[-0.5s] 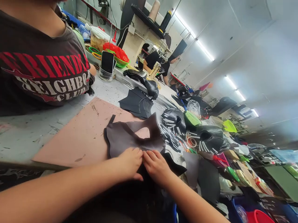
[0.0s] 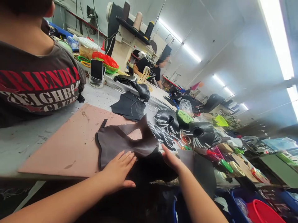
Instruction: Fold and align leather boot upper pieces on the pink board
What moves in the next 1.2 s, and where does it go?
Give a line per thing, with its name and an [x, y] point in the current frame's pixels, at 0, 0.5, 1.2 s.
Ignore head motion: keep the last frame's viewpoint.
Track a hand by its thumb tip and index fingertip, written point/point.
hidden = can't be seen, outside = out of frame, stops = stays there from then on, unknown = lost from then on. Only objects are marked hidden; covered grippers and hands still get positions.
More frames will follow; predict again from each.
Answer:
dark brown leather boot upper: [130, 146] [130, 144] [118, 143]
left hand: [136, 185]/[137, 159] [135, 188]/[136, 159] [132, 191]/[137, 160]

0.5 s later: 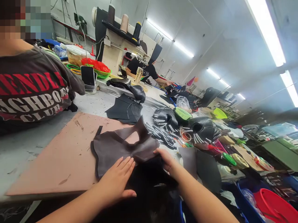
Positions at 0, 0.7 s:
dark brown leather boot upper: [128, 151] [115, 151]
right hand: [153, 147]/[154, 152] [133, 170]/[135, 165]

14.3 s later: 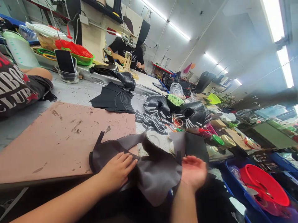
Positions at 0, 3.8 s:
dark brown leather boot upper: [140, 164] outside
left hand: [128, 173]/[136, 160] [233, 189]/[217, 170]
right hand: [208, 158]/[201, 153] [225, 207]/[220, 195]

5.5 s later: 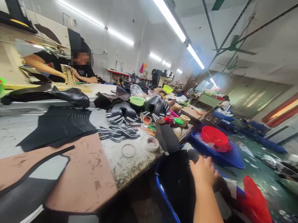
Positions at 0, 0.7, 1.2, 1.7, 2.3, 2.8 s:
black leather boot upper with grey patch: [33, 189] [33, 189] [51, 222] outside stops
small black label strip with white backing: hidden hidden [101, 140] outside outside outside
right hand: [194, 163]/[200, 160] [103, 137]/[104, 136] [102, 145]/[97, 144] outside outside outside

